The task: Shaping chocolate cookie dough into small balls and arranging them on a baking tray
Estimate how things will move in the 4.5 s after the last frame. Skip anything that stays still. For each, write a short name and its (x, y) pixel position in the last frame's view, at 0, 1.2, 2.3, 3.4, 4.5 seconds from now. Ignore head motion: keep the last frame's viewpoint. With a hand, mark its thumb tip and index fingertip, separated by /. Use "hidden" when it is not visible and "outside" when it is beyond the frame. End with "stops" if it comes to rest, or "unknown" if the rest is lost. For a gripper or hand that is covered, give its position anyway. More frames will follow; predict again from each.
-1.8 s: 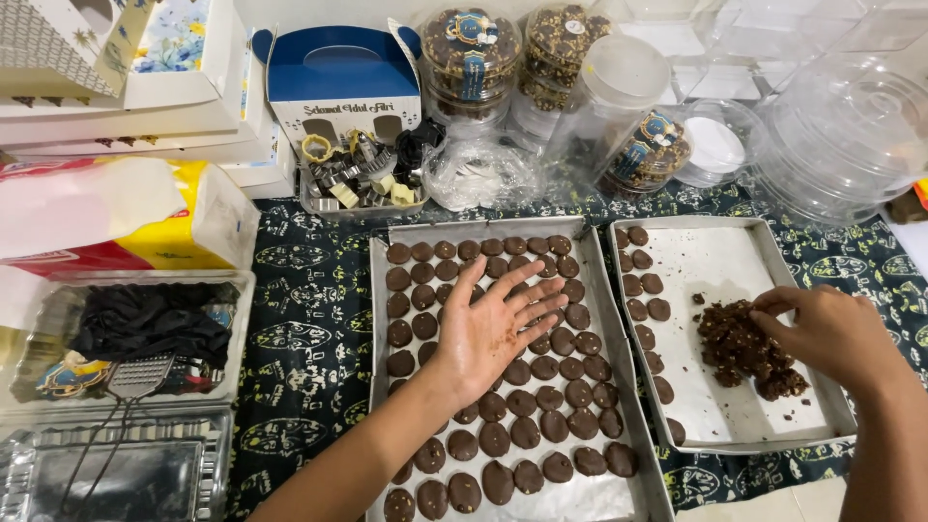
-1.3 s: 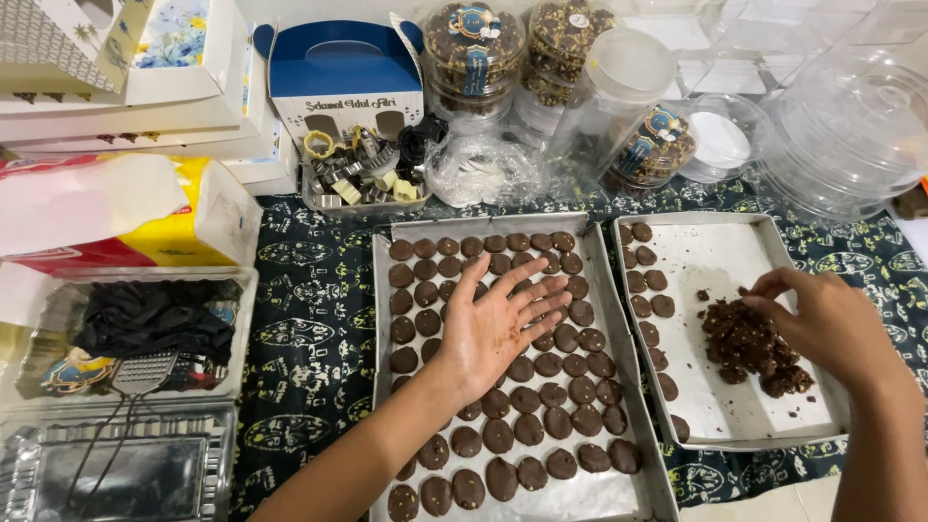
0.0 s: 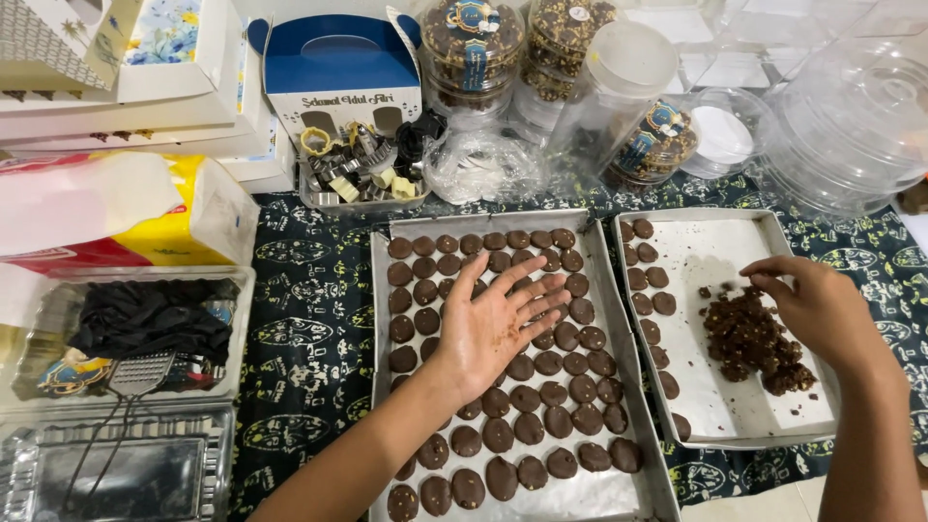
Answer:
left hand: (487, 254)/(548, 260) (479, 262)/(540, 271) (509, 258)/(538, 268) (510, 266)/(536, 272) (501, 258)/(531, 268)
right hand: (761, 283)/(744, 276) (515, 316)/(499, 295) (663, 255)/(664, 237) (691, 289)/(704, 282) (705, 271)/(705, 267)

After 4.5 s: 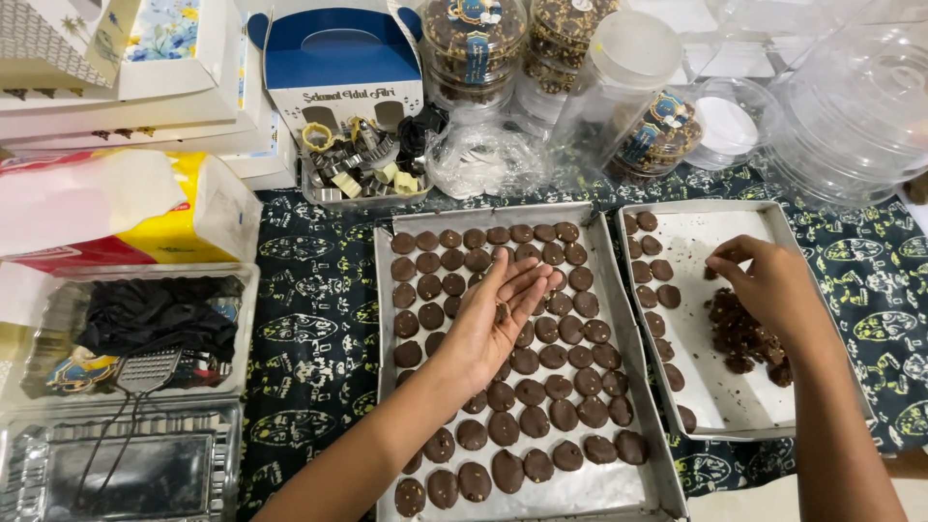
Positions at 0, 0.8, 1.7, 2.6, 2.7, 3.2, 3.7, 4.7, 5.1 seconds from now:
small nutty chocolate dough chunk: (710, 271) (692, 261) (719, 259) (736, 267) stops
left hand: (505, 253)/(535, 263) (502, 253)/(535, 262) (506, 254)/(538, 265) (488, 254)/(545, 266) (482, 253)/(538, 264) (479, 254)/(544, 267) (457, 253)/(525, 264) (450, 263)/(523, 267) (445, 265)/(517, 267)
right hand: (711, 265)/(710, 261) (714, 261)/(709, 253) (721, 268)/(726, 250) (621, 274)/(606, 269) (579, 302)/(560, 287) (515, 313)/(512, 309) (505, 311)/(503, 284) (509, 320)/(502, 296) (501, 327)/(494, 309)

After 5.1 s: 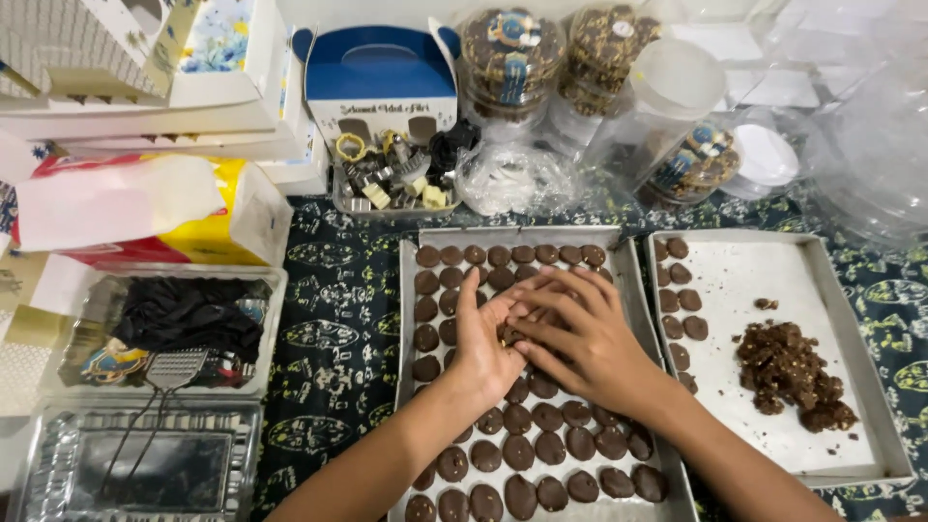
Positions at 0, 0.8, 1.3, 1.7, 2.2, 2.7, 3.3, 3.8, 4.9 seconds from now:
small ball of chocolate cookie dough: (508, 334) (517, 346) (518, 343) (523, 346) hidden hidden hidden (541, 312) hidden
left hand: (466, 279)/(538, 286) (489, 276)/(550, 292) (492, 274)/(563, 291) (496, 278)/(557, 295) (527, 277)/(571, 305) (483, 278)/(561, 290) (483, 269)/(554, 292) (486, 268)/(559, 293) (476, 265)/(572, 276)
right hand: (519, 346)/(513, 328) (519, 358)/(514, 334) (520, 357)/(524, 341) (523, 357)/(521, 334) (527, 351)/(522, 330) (554, 387)/(521, 357) (550, 393)/(511, 345) (553, 337)/(534, 294) (522, 402)/(495, 350)

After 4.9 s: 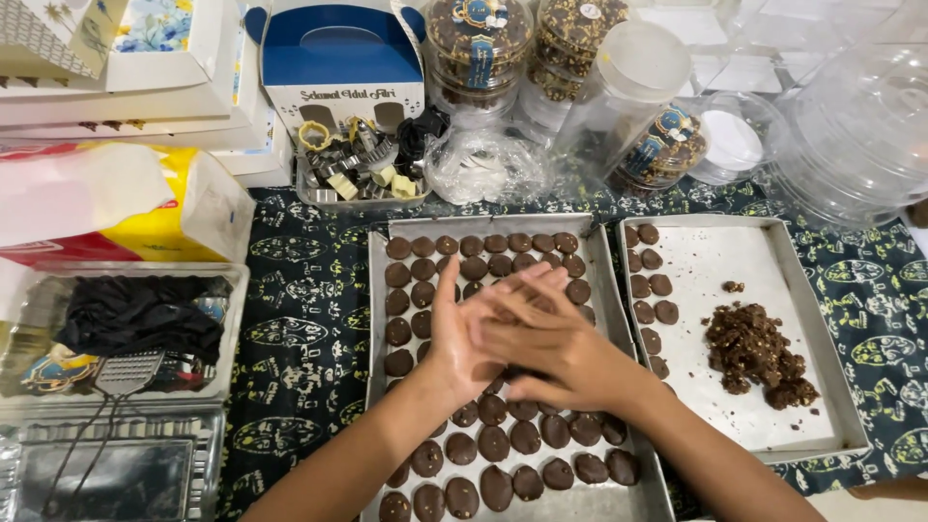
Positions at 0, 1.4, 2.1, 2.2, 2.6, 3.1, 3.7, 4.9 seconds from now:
left hand: (448, 259)/(545, 268) (435, 280)/(517, 284) (454, 264)/(531, 286) (458, 264)/(529, 290) (462, 267)/(525, 294) (464, 258)/(532, 286) (465, 258)/(512, 306) (462, 273)/(538, 297)
right hand: (495, 397)/(468, 345) (507, 337)/(496, 306) (505, 333)/(498, 302) (505, 332)/(496, 300) (506, 330)/(501, 304) (511, 325)/(498, 303) (510, 322)/(503, 310) (505, 336)/(499, 311)

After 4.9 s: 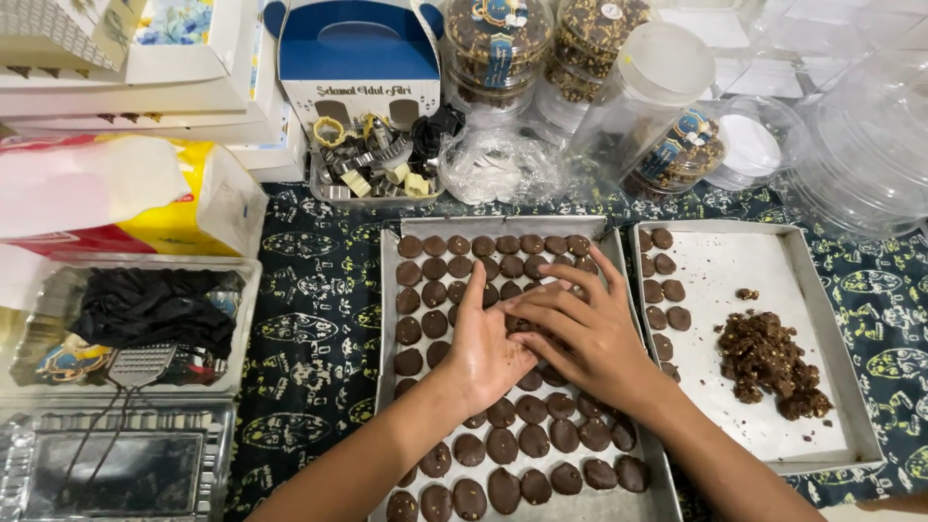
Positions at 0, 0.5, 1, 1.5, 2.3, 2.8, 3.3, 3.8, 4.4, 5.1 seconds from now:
left hand: (471, 269)/(546, 295) (472, 263)/(554, 291) (469, 261)/(553, 289) (464, 264)/(553, 286) (453, 258)/(546, 269) (467, 264)/(545, 285) (453, 259)/(537, 270) (448, 265)/(534, 277) (453, 254)/(544, 269) (460, 258)/(550, 276)
right hand: (514, 333)/(509, 309) (514, 336)/(513, 316) (514, 338)/(515, 312) (511, 339)/(525, 308) (549, 350)/(515, 299) (550, 396)/(490, 295) (589, 406)/(509, 342) (521, 395)/(493, 295) (565, 401)/(503, 363) (562, 363)/(509, 355)

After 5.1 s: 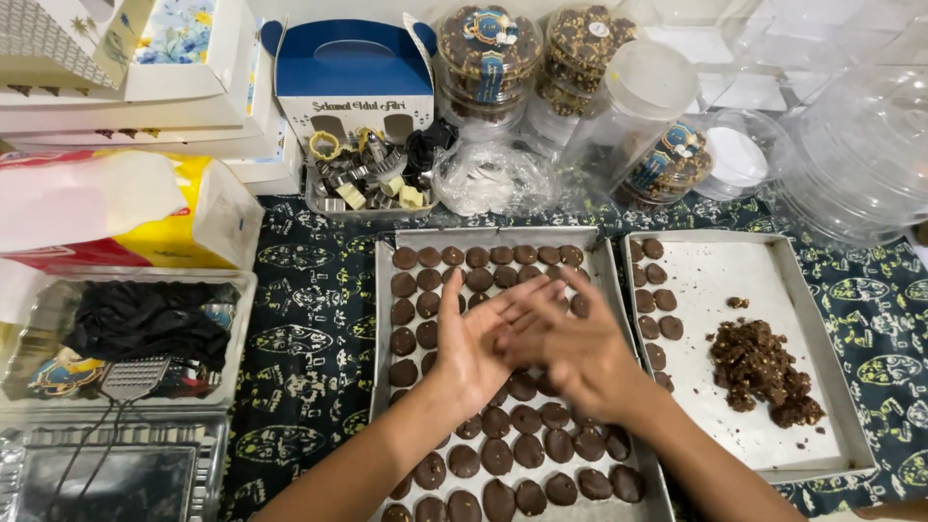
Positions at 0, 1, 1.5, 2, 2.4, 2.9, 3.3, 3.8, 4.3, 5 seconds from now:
left hand: (455, 267)/(544, 285) (457, 277)/(543, 291) (459, 282)/(540, 298) (458, 273)/(528, 301) (460, 268)/(542, 288) (463, 282)/(537, 291) (465, 283)/(532, 291) (460, 280)/(541, 288) (466, 270)/(542, 285) (463, 276)/(548, 293)
right hand: (553, 369)/(503, 363) (509, 385)/(498, 370) (525, 351)/(513, 324) (505, 374)/(495, 322) (511, 388)/(500, 356) (523, 351)/(516, 320) (518, 352)/(509, 307) (510, 396)/(489, 357) (536, 390)/(503, 369) (508, 386)/(494, 353)

